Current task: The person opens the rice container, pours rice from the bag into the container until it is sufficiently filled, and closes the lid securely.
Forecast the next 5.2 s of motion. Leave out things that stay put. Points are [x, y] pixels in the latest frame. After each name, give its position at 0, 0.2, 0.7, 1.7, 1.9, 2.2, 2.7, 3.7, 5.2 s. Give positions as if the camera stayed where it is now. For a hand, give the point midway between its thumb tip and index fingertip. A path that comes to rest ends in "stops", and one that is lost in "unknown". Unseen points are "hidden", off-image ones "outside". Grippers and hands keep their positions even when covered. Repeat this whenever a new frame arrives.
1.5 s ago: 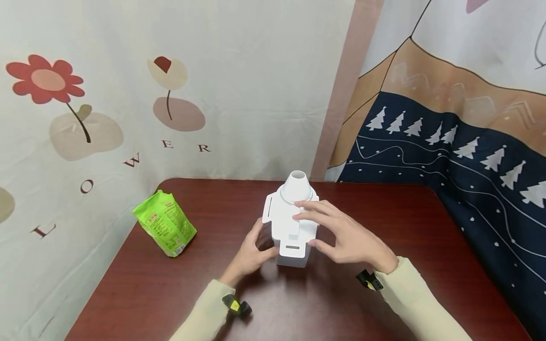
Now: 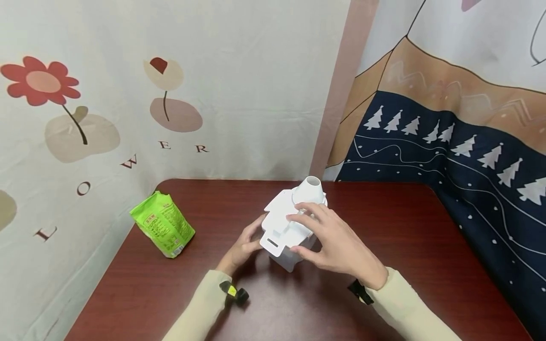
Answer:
right hand: [283, 235] [287, 235] [288, 234] [273, 226] [273, 226] [276, 231] [286, 238] [292, 230] [286, 232]

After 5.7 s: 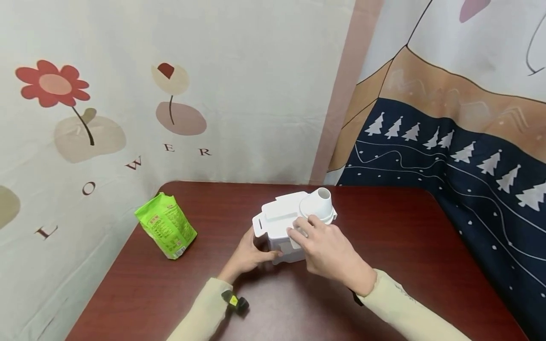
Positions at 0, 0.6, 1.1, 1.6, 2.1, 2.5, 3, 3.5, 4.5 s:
left hand: [269, 238] [270, 238] [270, 237] [267, 235] [267, 234] [265, 230] [262, 228] [263, 229] [260, 218]
right hand: [292, 240] [294, 241] [295, 237] [304, 214] [307, 211] [306, 213] [303, 217] [310, 211] [301, 223]

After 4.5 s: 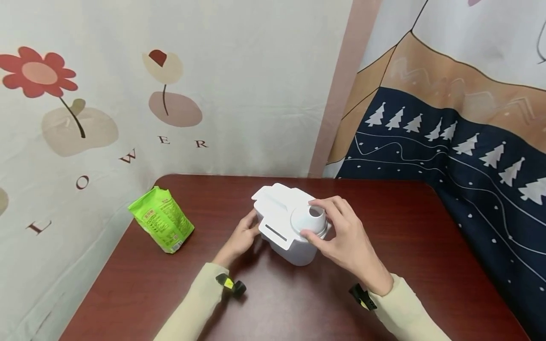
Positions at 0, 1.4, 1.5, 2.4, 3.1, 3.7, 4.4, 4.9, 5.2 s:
right hand: [299, 220] [293, 222] [291, 222] [291, 232] [290, 230] [293, 224] [291, 229] [290, 231] [288, 234]

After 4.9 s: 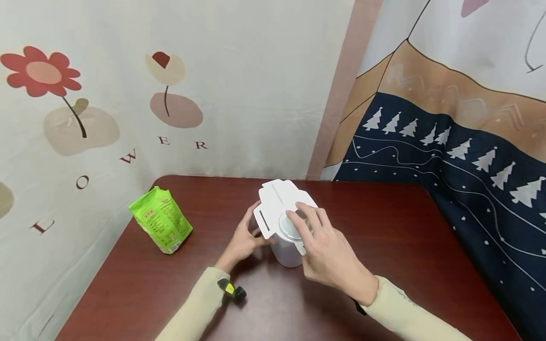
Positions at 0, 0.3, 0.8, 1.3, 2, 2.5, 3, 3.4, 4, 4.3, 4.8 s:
white lid with spout and latches: [284, 209] [284, 209] [284, 209] [286, 210] [288, 211] [293, 211] [296, 213] [300, 214] stops
left hand: [261, 221] [261, 221] [260, 220] [259, 218] [261, 222] [262, 224] [264, 232] [267, 235] [270, 239] [267, 236] [267, 229]
right hand: [290, 231] [289, 234] [295, 230] [297, 235] [302, 232] [308, 225] [313, 221] [315, 217] [319, 216] [325, 210] [319, 203]

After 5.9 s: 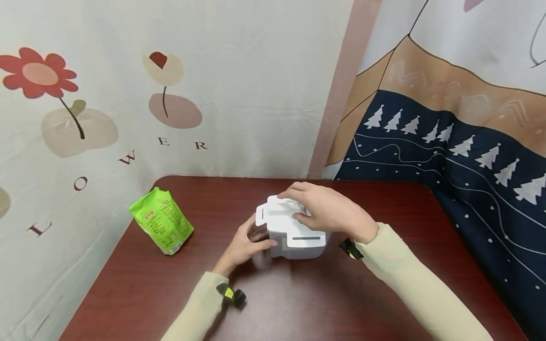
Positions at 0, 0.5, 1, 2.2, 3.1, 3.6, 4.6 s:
white lid with spout and latches: [299, 215] [299, 216] [300, 213] [360, 194] [367, 222] [369, 233] [369, 237]
clear plastic rice container: [298, 249] [298, 249] [298, 246] [301, 228] stops
right hand: [280, 209] [279, 209] [284, 203] [350, 179] [360, 207] [359, 220] [350, 218]

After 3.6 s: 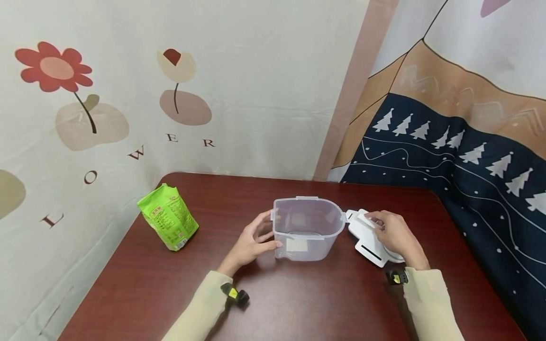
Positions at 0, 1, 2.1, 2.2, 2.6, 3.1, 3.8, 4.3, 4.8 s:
white lid with spout and latches: [375, 238] [375, 241] [390, 241] stops
left hand: [271, 228] [272, 229] [272, 228] [271, 228] [271, 228] [264, 224] [217, 204] [165, 193] [147, 197]
right hand: [365, 224] [356, 221] [323, 224] stops

